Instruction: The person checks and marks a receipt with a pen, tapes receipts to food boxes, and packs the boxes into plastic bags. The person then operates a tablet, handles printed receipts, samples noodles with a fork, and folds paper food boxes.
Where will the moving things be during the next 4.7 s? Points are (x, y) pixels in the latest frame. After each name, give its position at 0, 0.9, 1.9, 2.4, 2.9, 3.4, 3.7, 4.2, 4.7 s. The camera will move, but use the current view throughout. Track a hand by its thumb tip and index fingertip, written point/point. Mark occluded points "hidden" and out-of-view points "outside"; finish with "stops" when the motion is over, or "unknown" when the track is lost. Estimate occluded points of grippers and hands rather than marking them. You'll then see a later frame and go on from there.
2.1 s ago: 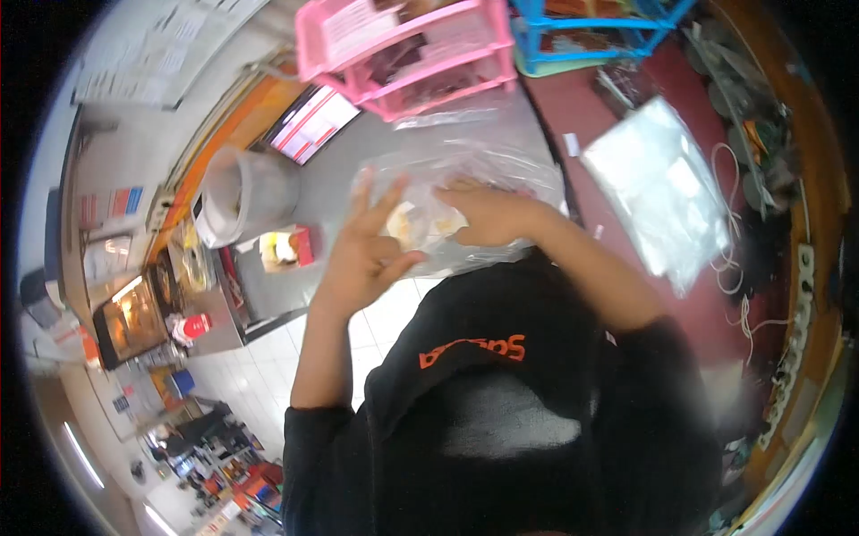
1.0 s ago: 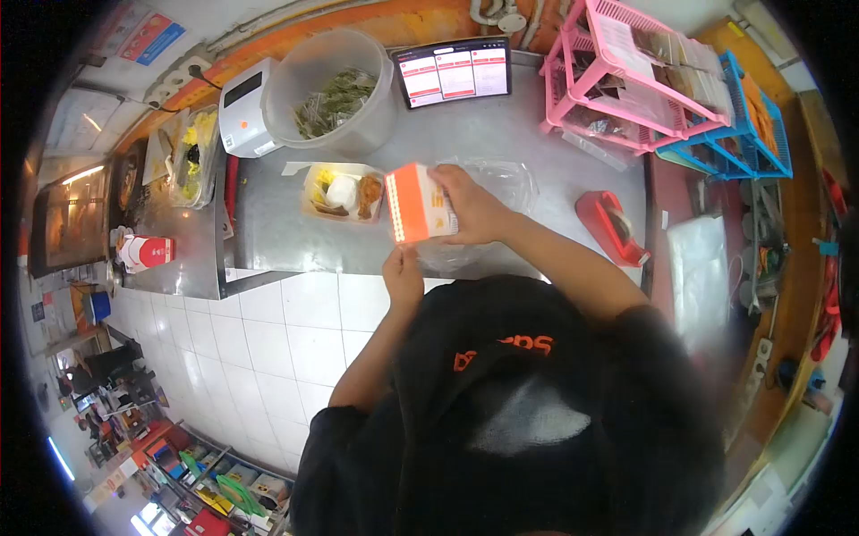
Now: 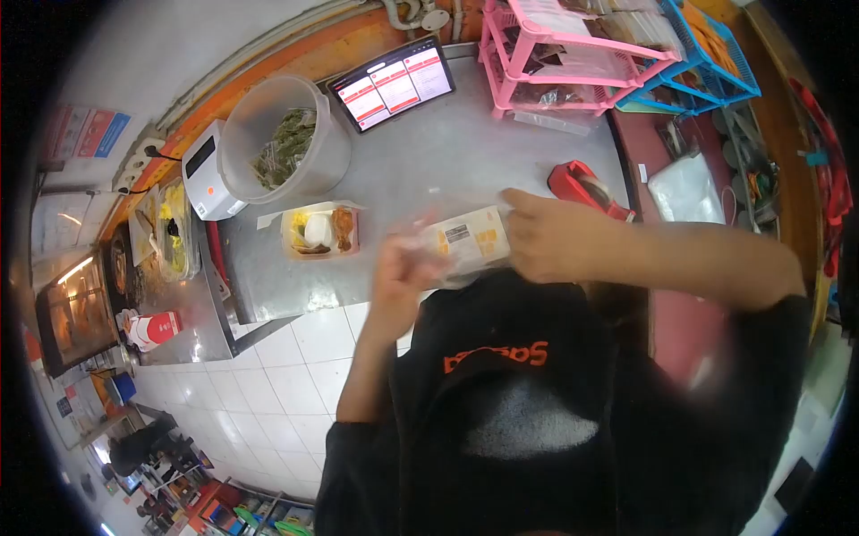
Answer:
orange and white food box: (470, 241) (463, 241) (465, 237) (453, 226) (540, 198) (621, 226) (627, 216) (627, 216) (548, 235)
clear plastic bag: (454, 241) (472, 230) (513, 223) (548, 201) (594, 178) (664, 222) (533, 211) (522, 217) (532, 238)
left hand: (429, 264)/(426, 242) (459, 252)/(448, 210) (413, 245)/(468, 227) (433, 205)/(404, 167) (537, 271)/(554, 244) (593, 215)/(588, 208) (529, 219)/(516, 221) (512, 226)/(502, 229) (520, 244)/(518, 235)
right hand: (551, 260)/(552, 252) (470, 224)/(465, 212) (492, 198)/(477, 189) (512, 209)/(458, 157) (549, 194)/(520, 167) (673, 225)/(672, 200) (682, 131)/(684, 125) (699, 122)/(698, 119) (538, 209)/(536, 209)

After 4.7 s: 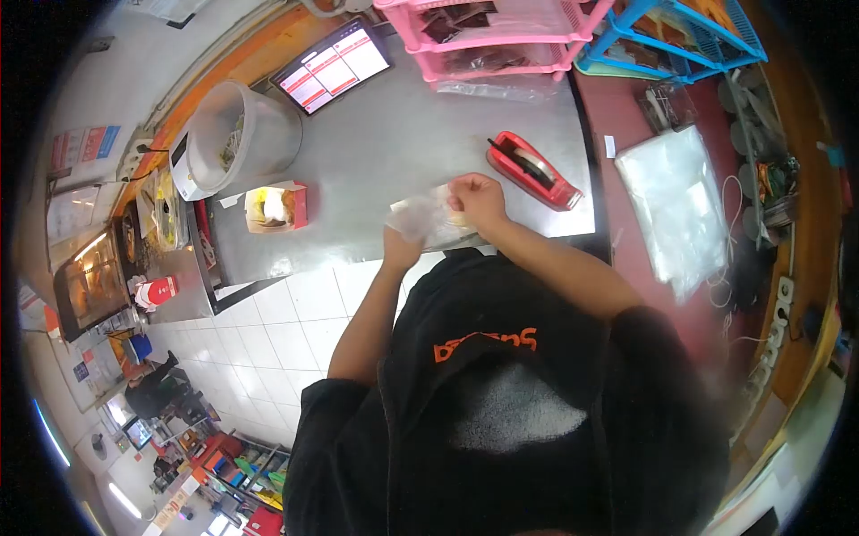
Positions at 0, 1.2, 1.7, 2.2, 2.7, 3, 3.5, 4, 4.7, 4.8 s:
orange and white food box: (436, 217) (613, 312) (692, 397) (646, 358) (688, 350) (686, 341) stops
clear plastic bag: (427, 218) (482, 288) (580, 388) (625, 311) (700, 347) (694, 344) stops
small white zip tie: hidden (590, 385) (663, 482) (667, 424) hidden hidden hidden hidden hidden hidden
left hand: (431, 223)/(430, 213) (550, 382)/(563, 370) (620, 492)/(640, 485) (660, 396)/(672, 385) (700, 398)/(710, 387) (616, 293)/(626, 279) (334, 111)/(314, 103) (342, 108)/(316, 98) stops
right hand: (454, 186)/(452, 185) (617, 399)/(633, 394) (662, 493)/(672, 497) (660, 435)/(662, 430) (627, 383)/(623, 383) (576, 331)/(578, 332) (464, 189)/(467, 187) stops

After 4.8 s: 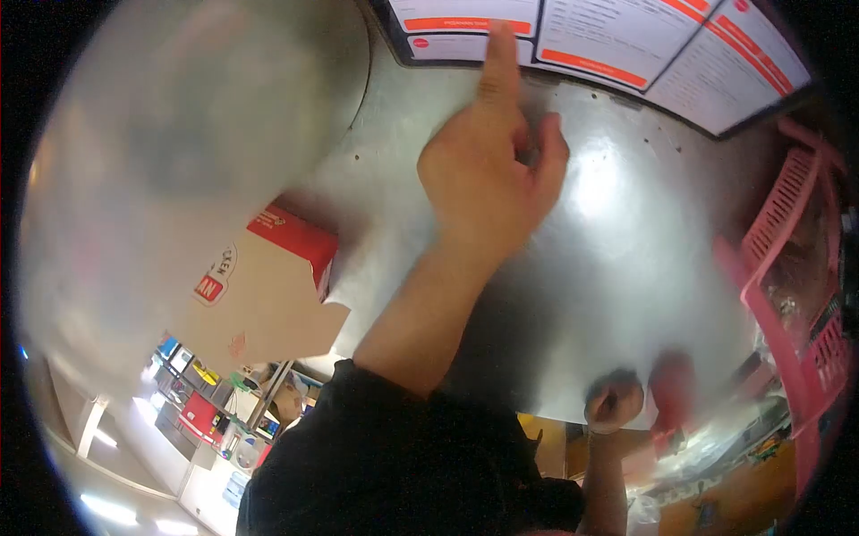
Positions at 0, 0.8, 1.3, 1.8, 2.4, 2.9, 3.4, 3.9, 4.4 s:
left hand: (537, 114)/(482, 31) (518, 475)/(540, 448) (499, 467)/(495, 444) (584, 443)/(584, 426) (558, 485)/(555, 475) (558, 492)/(551, 483) (560, 496)/(551, 488) stops
right hand: (603, 382)/(606, 384) (506, 479)/(512, 478) (482, 494)/(483, 491) (473, 497)/(475, 485) outside outside outside outside (590, 515)/(595, 517)

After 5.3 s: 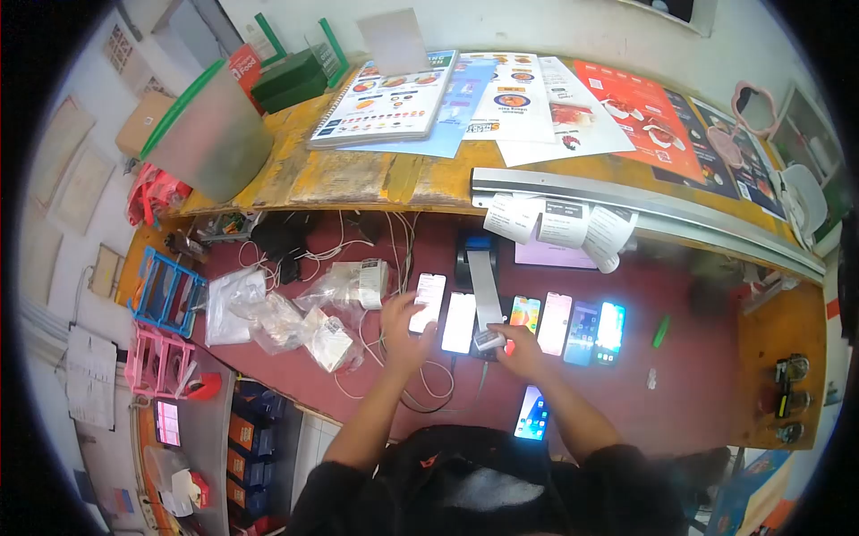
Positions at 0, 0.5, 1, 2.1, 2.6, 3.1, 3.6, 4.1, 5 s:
short printed receipt: (511, 217) (514, 229) (377, 419) (313, 442) hidden hidden hidden hidden hidden
receipt with black header: (564, 224) (564, 224) (381, 420) (314, 441) hidden hidden hidden hidden hidden
long Mang Katsu receipt: (485, 295) (495, 316) (487, 299) (530, 350) (444, 378) (335, 403) (323, 410) (363, 437) (366, 391)
long printed receipt: (489, 340) (504, 352) (508, 303) (537, 288) (537, 288) (537, 288) (534, 290) (484, 306) (455, 368)
left hand: (430, 324)/(417, 303) (507, 227)/(516, 225) (364, 414)/(370, 407) (305, 437)/(309, 437) (281, 373)/(283, 371) (296, 393)/(292, 371) (324, 409)/(291, 385) (363, 433)/(353, 423) (399, 391)/(393, 369)
right hand: (497, 352)/(486, 332) (511, 364)/(504, 341) (519, 354)/(505, 341) (520, 354)/(524, 344) (464, 403)/(466, 388) (340, 415)/(339, 394) (494, 310)/(510, 295) (490, 333)/(487, 305) (513, 388)/(517, 333)

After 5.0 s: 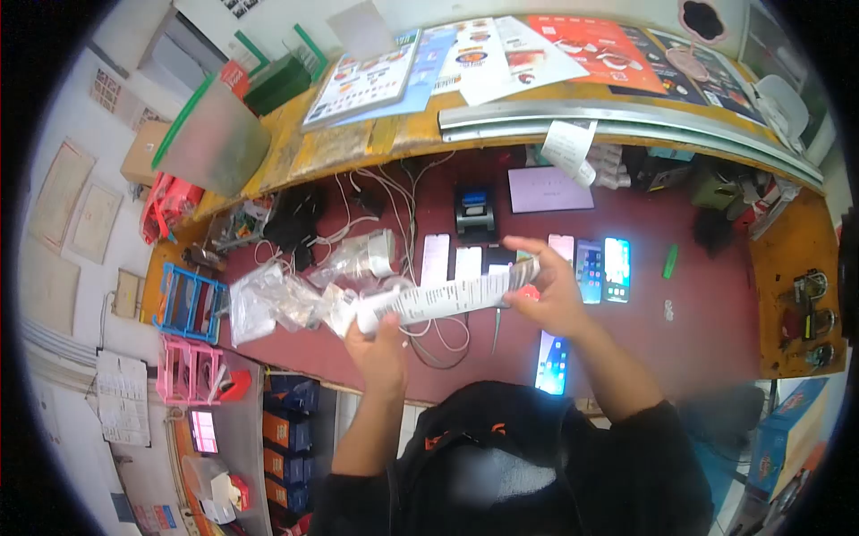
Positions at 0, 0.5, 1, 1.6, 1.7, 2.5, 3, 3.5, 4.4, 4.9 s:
long Mang Katsu receipt: (368, 319) (437, 350) (357, 353) (287, 392) (284, 395) (282, 411) (294, 389) (335, 368) (341, 359) (366, 354)
long printed receipt: (454, 295) (493, 168) (487, 153) (495, 146) (493, 146) (489, 141) (485, 147) (469, 147) (500, 145) (491, 146)
left hand: (398, 315)/(391, 296) (443, 351)/(421, 317) (381, 372)/(340, 330) (258, 454)/(281, 322) (250, 456)/(282, 323) (248, 469)/(286, 332) (258, 447)/(293, 321) (301, 419)/(297, 326) (313, 399)/(317, 323) (342, 398)/(343, 324)
right hand: (508, 300)/(500, 244) (511, 147)/(497, 142) (483, 155)/(479, 131) (488, 161)/(492, 130) (487, 162)/(495, 135) (490, 173)/(483, 127) (494, 174)/(477, 129) (489, 180)/(477, 130) (498, 171)/(503, 125) (512, 162)/(511, 128)

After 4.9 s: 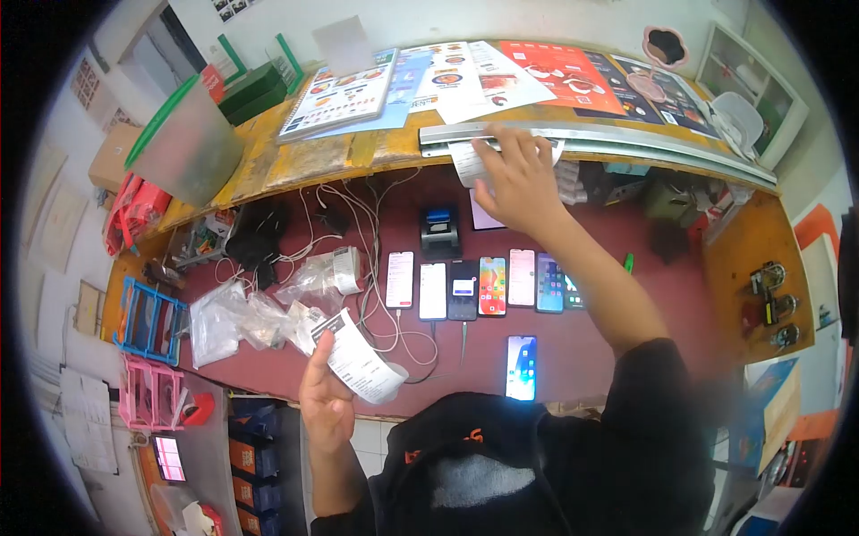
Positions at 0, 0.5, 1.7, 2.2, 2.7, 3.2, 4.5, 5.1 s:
curled printed receipt: (553, 153) (506, 159) (505, 166) (505, 166) (505, 166) (505, 166) (505, 166) hidden
long Mang Katsu receipt: (357, 359) (374, 347) (479, 345) (495, 379) (518, 395) (535, 378) (580, 171) (548, 181)
small receipt stub: hidden hidden hidden hidden hidden (487, 364) (424, 370) (295, 503)
left hand: (338, 405)/(329, 332) (376, 379)/(351, 328) (471, 350)/(459, 351) (488, 369)/(479, 368) (494, 377)/(490, 375) (486, 365)/(485, 361) (413, 373)/(413, 371) (296, 510)/(288, 503)
right hand: (489, 176)/(491, 145) (523, 181)/(511, 148) (476, 344)/(478, 342) (494, 370)/(493, 364) (516, 378)/(516, 374) (526, 365)/(514, 351) (584, 158)/(585, 146) (548, 183)/(574, 160)

